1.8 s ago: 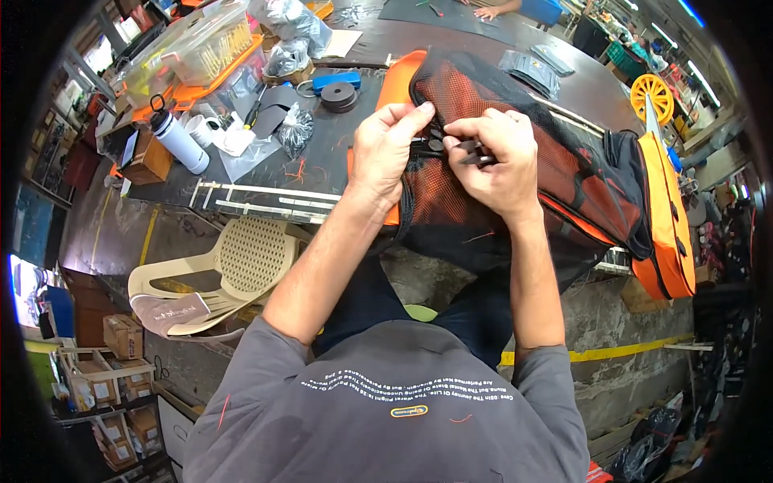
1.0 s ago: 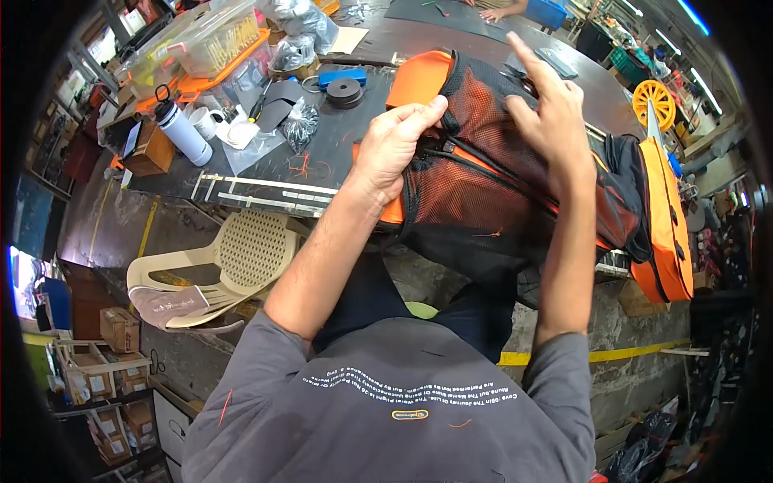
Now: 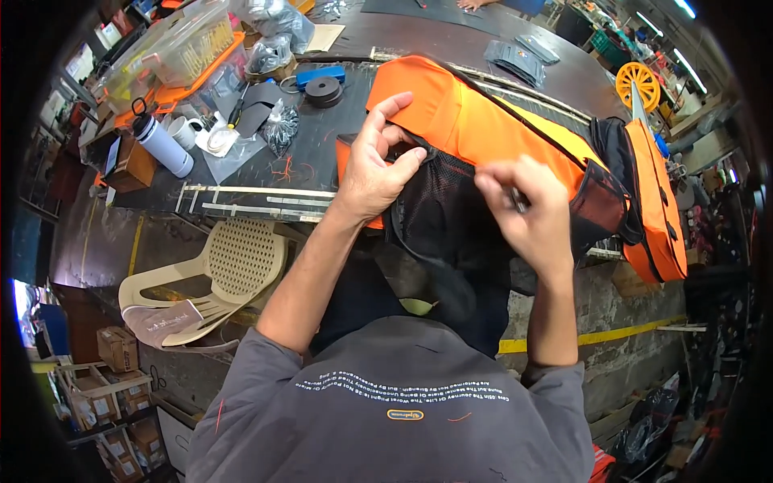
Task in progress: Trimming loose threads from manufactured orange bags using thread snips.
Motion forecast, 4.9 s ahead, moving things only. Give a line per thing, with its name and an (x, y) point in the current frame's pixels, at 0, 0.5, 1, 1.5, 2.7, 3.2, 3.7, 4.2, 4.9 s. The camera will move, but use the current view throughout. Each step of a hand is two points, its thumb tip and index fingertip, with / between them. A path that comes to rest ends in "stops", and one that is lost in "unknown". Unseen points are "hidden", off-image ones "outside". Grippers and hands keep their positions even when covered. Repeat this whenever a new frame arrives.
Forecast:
orange bag with black mesh and piping: (483, 157) (479, 165) (472, 159) (485, 162) (503, 175) (501, 175) (498, 170) (481, 165) (472, 161)
metal thread snips: (517, 199) (535, 146) (584, 242) (565, 181) (554, 228) (552, 224) (555, 225) (473, 196) (460, 185)
left hand: (423, 154)/(407, 100) (390, 181)/(377, 124) (337, 190)/(324, 143) (469, 172)/(478, 161) (540, 215)/(541, 215) (541, 218)/(543, 217) (522, 235)/(509, 235) (420, 154)/(428, 148) (427, 151)/(430, 147)
right hand: (483, 185)/(485, 174) (515, 151)/(521, 133) (577, 237)/(586, 238) (552, 174)/(560, 173) (550, 221)/(557, 224) (548, 213)/(553, 218) (548, 218)/(556, 219) (467, 190)/(474, 192) (450, 180)/(460, 181)

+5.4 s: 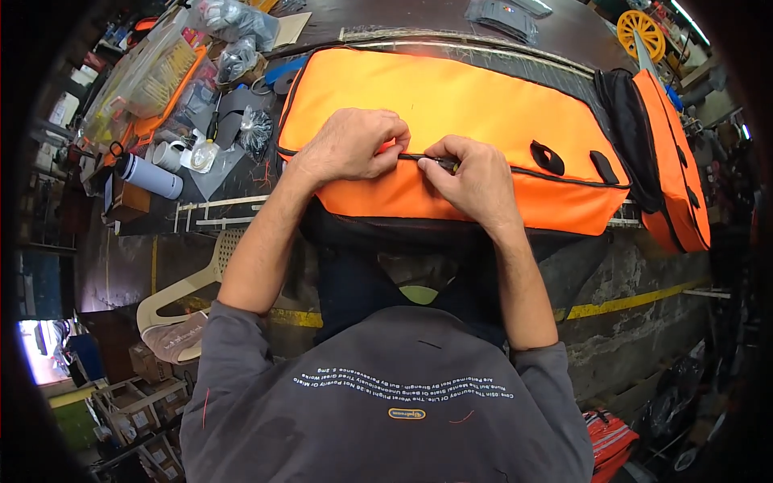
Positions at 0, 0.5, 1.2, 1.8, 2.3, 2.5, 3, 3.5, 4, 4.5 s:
metal thread snips: (440, 163) (434, 160) (434, 159) (418, 156) (413, 155) (413, 155) (428, 154) (429, 157) (432, 152) (438, 143)
left hand: (394, 148)/(395, 142) (397, 150)/(397, 144) (368, 151)/(372, 141) (370, 144)/(372, 140) (370, 144)/(373, 141) (370, 145)/(373, 142) (372, 141)/(375, 140) (380, 148)/(384, 147) (376, 144)/(375, 142) (403, 167)/(395, 162)
right hand: (424, 162)/(433, 159) (419, 161)/(428, 157) (417, 159)/(425, 155) (400, 160)/(407, 154) (395, 161)/(403, 153) (396, 161)/(404, 152) (413, 161)/(420, 150) (415, 162)/(422, 154) (417, 163)/(424, 154) (427, 153)/(439, 151)

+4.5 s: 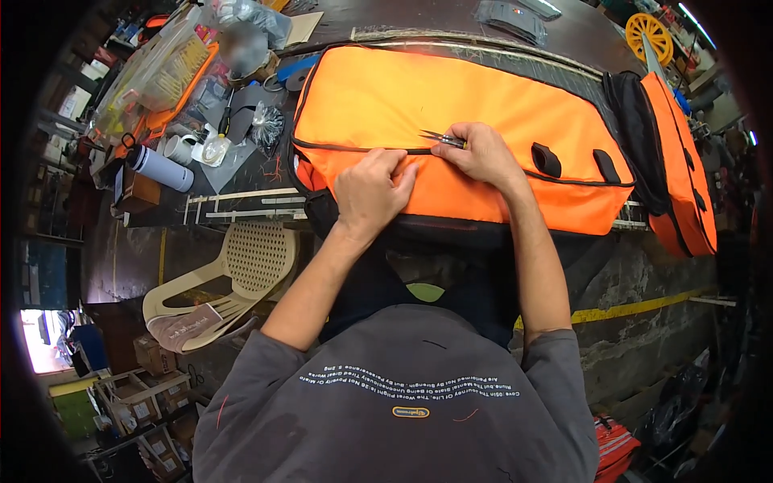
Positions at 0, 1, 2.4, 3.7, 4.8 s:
orange bag with black mesh and piping: (457, 139) (469, 147) (477, 149) (470, 144) (482, 146)
metal thread snips: (446, 140) (529, 184) (500, 180) (494, 176) (632, 211)
left hand: (411, 163)/(403, 157) (462, 169)/(454, 166) (456, 151)/(447, 152) (458, 148)/(461, 141) (411, 173)/(416, 147)
right hand: (434, 149)/(447, 148) (517, 187)/(530, 174) (488, 181)/(497, 163) (488, 176)/(499, 172) (620, 190)/(629, 208)

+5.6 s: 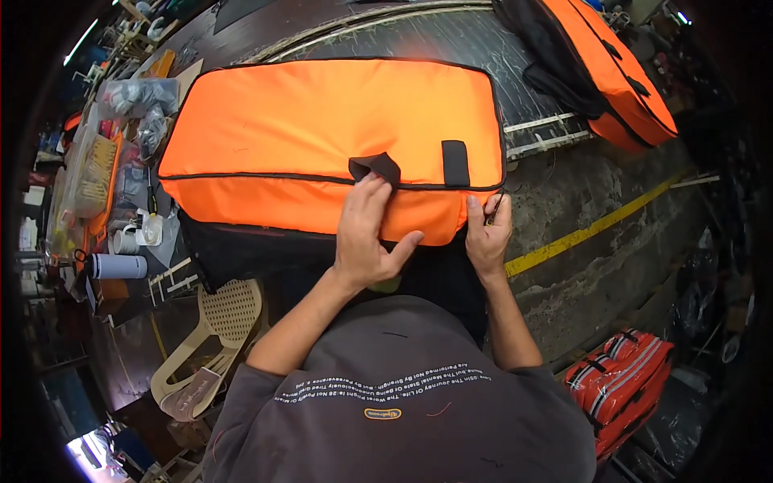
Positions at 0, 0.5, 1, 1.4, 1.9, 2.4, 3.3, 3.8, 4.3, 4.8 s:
orange bag with black mesh and piping: (336, 147) (344, 150) (326, 155) (355, 161) (348, 83) (315, 83) (308, 96) stops
metal thread snips: (494, 208) (527, 186) (508, 101) (546, 172) (472, 194) (384, 170) (383, 172) (376, 185) stops
left hand: (408, 224)/(385, 185) (357, 191)/(344, 200) (184, 206)/(188, 207) (203, 162)/(193, 162) (325, 58)/(329, 48) (316, 182)/(317, 174) (339, 165)/(338, 166) (343, 169)/(337, 168) stops
right hand: (469, 196)/(486, 213) (518, 168)/(507, 167) (480, 90)/(493, 91) (527, 156)/(524, 141) (442, 185)/(446, 180) (370, 167)/(375, 163) (370, 173)/(385, 160) (361, 183)/(377, 180) stops

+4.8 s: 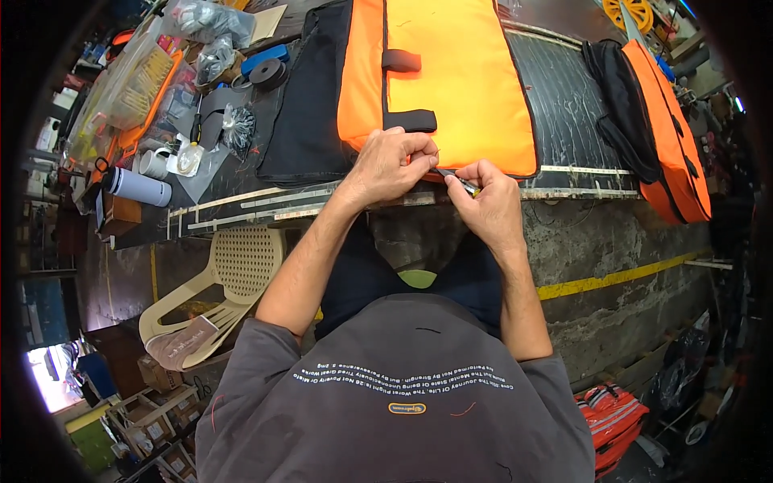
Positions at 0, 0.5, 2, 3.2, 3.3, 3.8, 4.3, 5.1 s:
orange bag with black mesh and piping: (430, 80) (433, 82) (421, 66) (442, 81) stops
metal thread snips: (460, 182) (463, 182) (481, 183) (451, 183) (452, 183) (452, 178) (473, 168) (459, 186)
left hand: (433, 159)/(426, 157) (434, 159)/(426, 158) (430, 156)/(430, 158) (422, 158)/(413, 161) (422, 158)/(413, 160) (415, 162)/(411, 158) (423, 162)/(422, 155) (416, 146)/(408, 147)
right hand: (449, 178)/(463, 177) (451, 177)/(462, 175) (465, 179)/(477, 169) (441, 176)/(450, 173) (440, 176)/(449, 174) (440, 174)/(452, 168) (458, 170)/(471, 156) (446, 179)/(458, 179)

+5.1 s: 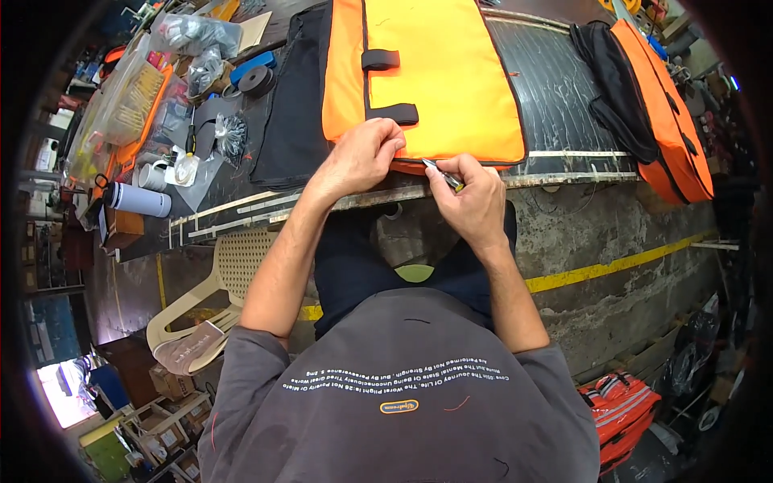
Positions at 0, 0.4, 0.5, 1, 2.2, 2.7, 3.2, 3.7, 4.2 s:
metal thread snips: (444, 176) (425, 171) (424, 171) (450, 174) (435, 166) (433, 169) (431, 166) (433, 166) (445, 146)
left hand: (398, 141)/(392, 142) (399, 146)/(394, 146) (399, 146)/(394, 146) (397, 176)/(386, 171) (407, 169)/(404, 171) (402, 163)/(400, 165) (401, 156)/(400, 156) (402, 164)/(397, 160) (391, 121)/(377, 109)
right hand: (430, 171)/(443, 170) (412, 168)/(428, 166) (411, 167)/(427, 165) (433, 174)/(442, 162) (430, 165)/(433, 160) (429, 167)/(430, 162) (428, 167)/(429, 160) (426, 167)/(429, 154) (430, 151)/(439, 131)

